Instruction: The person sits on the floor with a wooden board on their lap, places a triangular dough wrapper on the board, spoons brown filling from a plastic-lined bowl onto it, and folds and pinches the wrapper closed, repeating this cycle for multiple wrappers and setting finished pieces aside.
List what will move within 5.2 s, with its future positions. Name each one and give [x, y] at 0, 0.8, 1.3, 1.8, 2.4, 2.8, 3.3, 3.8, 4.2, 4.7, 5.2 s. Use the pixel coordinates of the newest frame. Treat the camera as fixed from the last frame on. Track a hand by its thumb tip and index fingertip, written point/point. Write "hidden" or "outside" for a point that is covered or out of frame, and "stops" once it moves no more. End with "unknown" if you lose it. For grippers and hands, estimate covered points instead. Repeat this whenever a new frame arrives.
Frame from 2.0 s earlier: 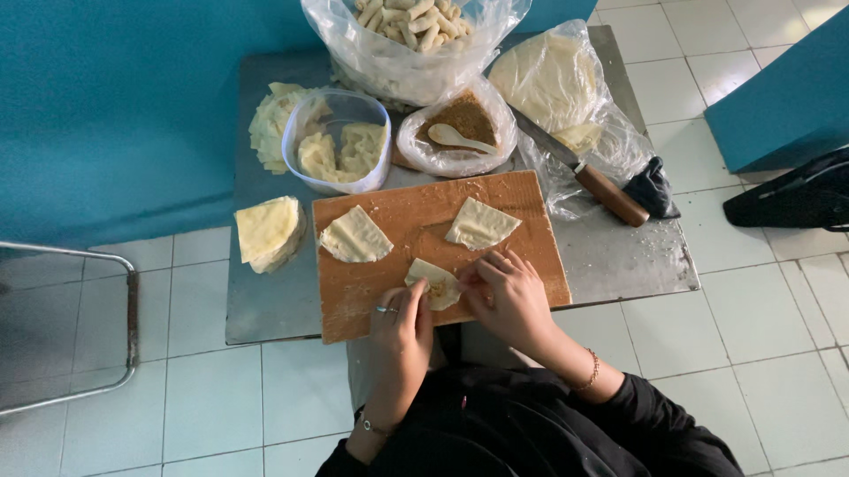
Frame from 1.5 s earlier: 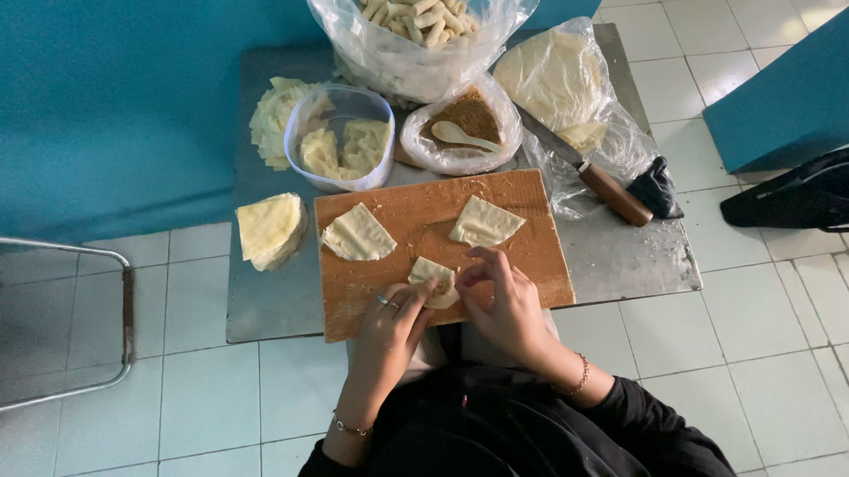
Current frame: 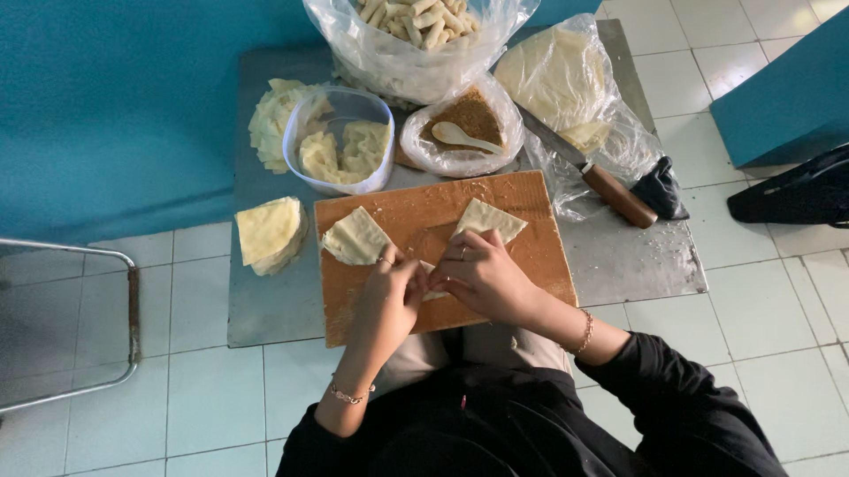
pale dough wrapper: [428, 280] [427, 271] [427, 270] [424, 269] [423, 267] [424, 264] [416, 261] [417, 251] [419, 246] [421, 262] [430, 240]
left hand: [419, 283]/[421, 280] [425, 304]/[424, 291] [425, 284]/[419, 283] [411, 292]/[415, 282] [418, 289]/[415, 272] [425, 277]/[412, 253] [419, 272]/[415, 260] [407, 267]/[407, 241] [410, 257]/[406, 246] [427, 272]/[418, 252] [419, 262]/[410, 243]
right hand: [438, 291]/[435, 282] [443, 295]/[435, 279] [444, 294]/[432, 283] [449, 291]/[431, 270] [447, 287]/[433, 265] [440, 285]/[431, 265] [445, 273]/[420, 251] [443, 261]/[415, 243] [432, 250]/[417, 224] [441, 255]/[425, 233] [437, 252]/[424, 233]

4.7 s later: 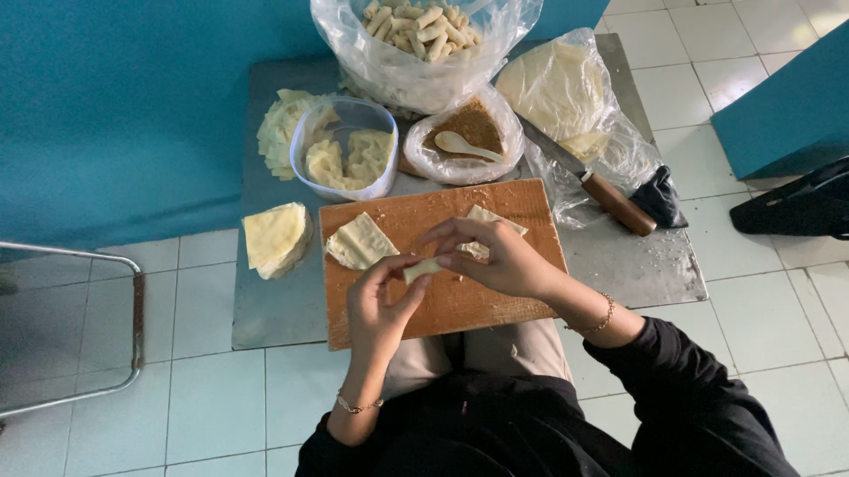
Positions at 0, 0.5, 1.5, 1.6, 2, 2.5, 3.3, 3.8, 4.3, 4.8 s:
pale dough wrapper: [423, 269] [432, 247] [406, 183] stops
pale dough wrapper: [488, 229] [488, 229] [494, 231] [489, 232] [464, 266] [459, 271] [458, 276] [449, 283] stops
white plastic spoon: [463, 146] [463, 146] [451, 151] [451, 141] [460, 154] [474, 143] [489, 137] [469, 259] [462, 276] [467, 270]
left hand: [429, 279]/[421, 259] [421, 268]/[413, 250] [472, 235]/[464, 229] [464, 235]/[456, 224] [441, 277]/[430, 257] [436, 283]/[431, 269] [432, 285]/[426, 268] [422, 290]/[416, 280] [424, 294]/[417, 281] [428, 291]/[423, 279]
right hand: [443, 262]/[428, 240] [439, 259]/[426, 240] [478, 143]/[481, 138] [479, 137]/[481, 132] [478, 142]/[475, 140] [499, 128]/[499, 126] [522, 125]/[524, 120] [502, 243]/[499, 237] [525, 296]/[490, 271] [527, 281]/[504, 265]

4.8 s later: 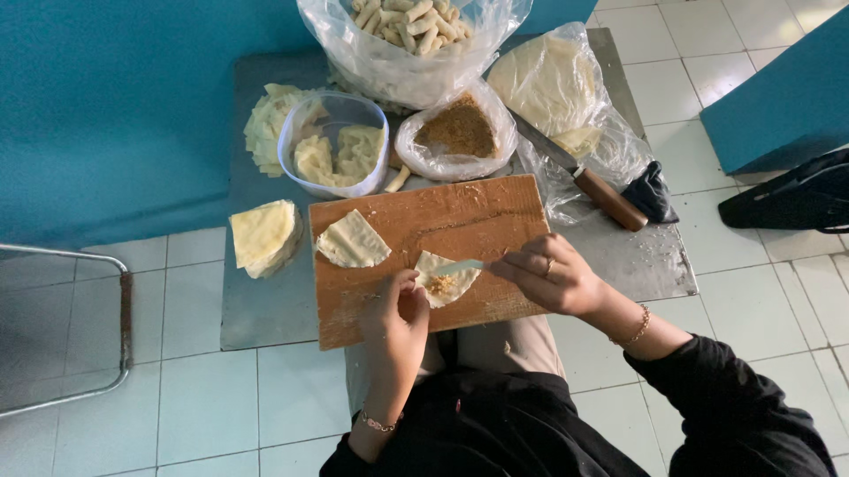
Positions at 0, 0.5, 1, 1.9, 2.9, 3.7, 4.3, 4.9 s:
pale dough wrapper: [444, 280] [447, 276] [442, 276] [438, 270] [431, 269] [432, 267] [426, 266] [419, 262]
white plastic spoon: [459, 266] [451, 142] stops
left hand: [420, 288]/[415, 276] [428, 281]/[426, 268] [436, 287]/[437, 261] [431, 307]/[446, 274] [423, 290]/[424, 280] [420, 296]/[425, 271] [431, 287]/[425, 266] [426, 271]/[413, 262]
right hand: [520, 277]/[496, 261] [502, 189]/[494, 175] [468, 284]/[477, 269] [465, 306]/[453, 252] [447, 284]/[440, 277] [444, 287]/[440, 273] [447, 285]/[435, 264] [447, 275]/[431, 260]

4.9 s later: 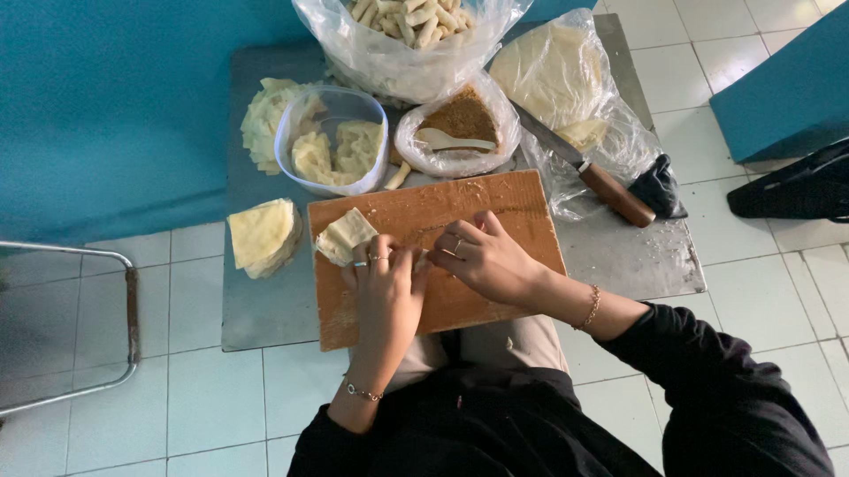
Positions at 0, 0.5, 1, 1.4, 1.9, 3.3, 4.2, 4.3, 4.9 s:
pale dough wrapper: [398, 176] [398, 176] [398, 176] [398, 176] [398, 176] [395, 179] [433, 32] outside hidden
pale dough wrapper: [422, 257] [425, 248] [428, 240] hidden hidden hidden hidden hidden hidden
pale dough wrapper: [345, 237] [345, 237] [345, 237] [356, 240] [360, 236] [408, 283] stops
left hand: [428, 266]/[416, 257] [422, 264]/[416, 247] [420, 258]/[411, 236] [348, 258]/[329, 241] [350, 244]/[330, 234] [387, 288]/[375, 270] [389, 273]/[374, 259] stops
right hand: [450, 270]/[434, 255] [447, 269]/[425, 238] [441, 249]/[425, 232] [463, 182]/[457, 168] [498, 49]/[492, 33] [408, 177]/[401, 170] [435, 64]/[442, 41] [463, 6]/outside [479, 136]/[483, 131]

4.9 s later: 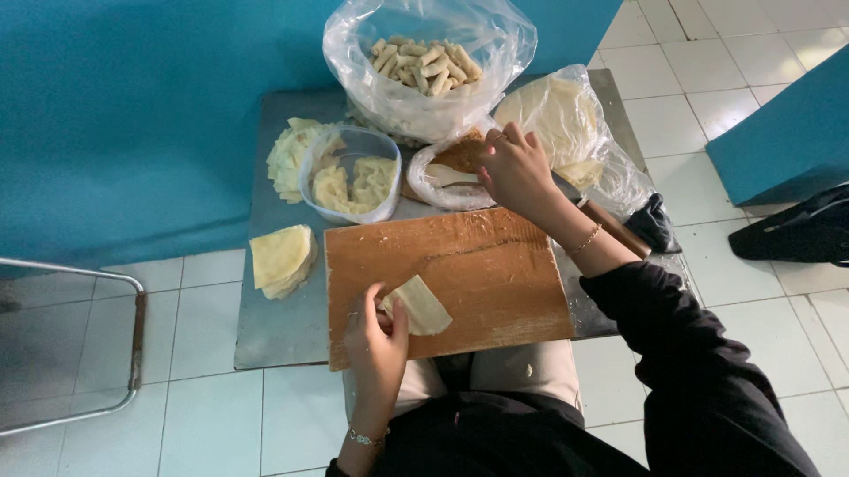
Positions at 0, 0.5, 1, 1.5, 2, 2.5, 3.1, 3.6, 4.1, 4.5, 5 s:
white plastic spoon: [458, 176] [487, 160] [492, 164] [473, 226] [433, 302] [437, 299] [440, 301] [451, 266] [483, 182] stops
left hand: [399, 304]/[384, 285] [398, 303]/[384, 287] [396, 305]/[380, 285] [392, 311]/[382, 295] [385, 326]/[395, 304] [392, 343]/[410, 308] [395, 348]/[416, 310] [392, 328]/[386, 302] [395, 322]/[384, 319] [410, 316]/[404, 312] [404, 320]/[401, 303]
right hand: [484, 174]/[488, 170] [521, 166]/[502, 156] [524, 155]/[520, 149] [517, 215]/[514, 207] [477, 294]/[466, 286] [481, 299]/[467, 290] [481, 304]/[467, 294] [500, 261]/[494, 254] [477, 280]/[476, 257] [445, 324]/[452, 312] [442, 321]/[448, 291]

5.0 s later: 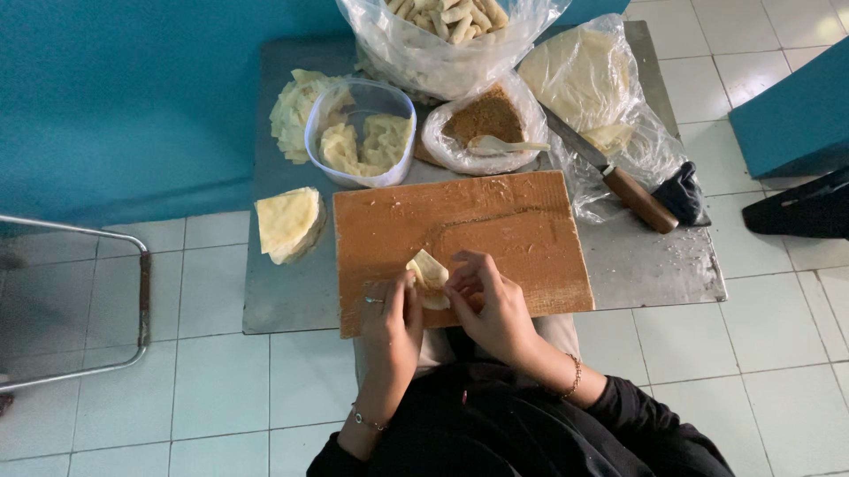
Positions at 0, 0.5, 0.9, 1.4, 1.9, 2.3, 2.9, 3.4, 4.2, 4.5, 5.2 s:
pale dough wrapper: [428, 278] [425, 279] [427, 278] [430, 278] [434, 280] [431, 276] [422, 268] [421, 260] [423, 252] stops
left hand: [413, 287]/[410, 270] [409, 303]/[401, 275] [426, 302]/[421, 277] [434, 311]/[435, 286] [434, 316]/[434, 285] [421, 311]/[430, 289] [423, 288]/[420, 283] [419, 272]/[411, 270] [424, 264]/[411, 261] [424, 268]/[410, 261] [403, 280]/[412, 258]
right hand: [450, 290]/[458, 259] [424, 320]/[414, 283] [449, 293]/[434, 270] [451, 288]/[456, 240] [458, 291]/[488, 236] [448, 303]/[451, 249] [438, 285]/[428, 262] [438, 282]/[429, 268] [432, 270]/[428, 257] stops

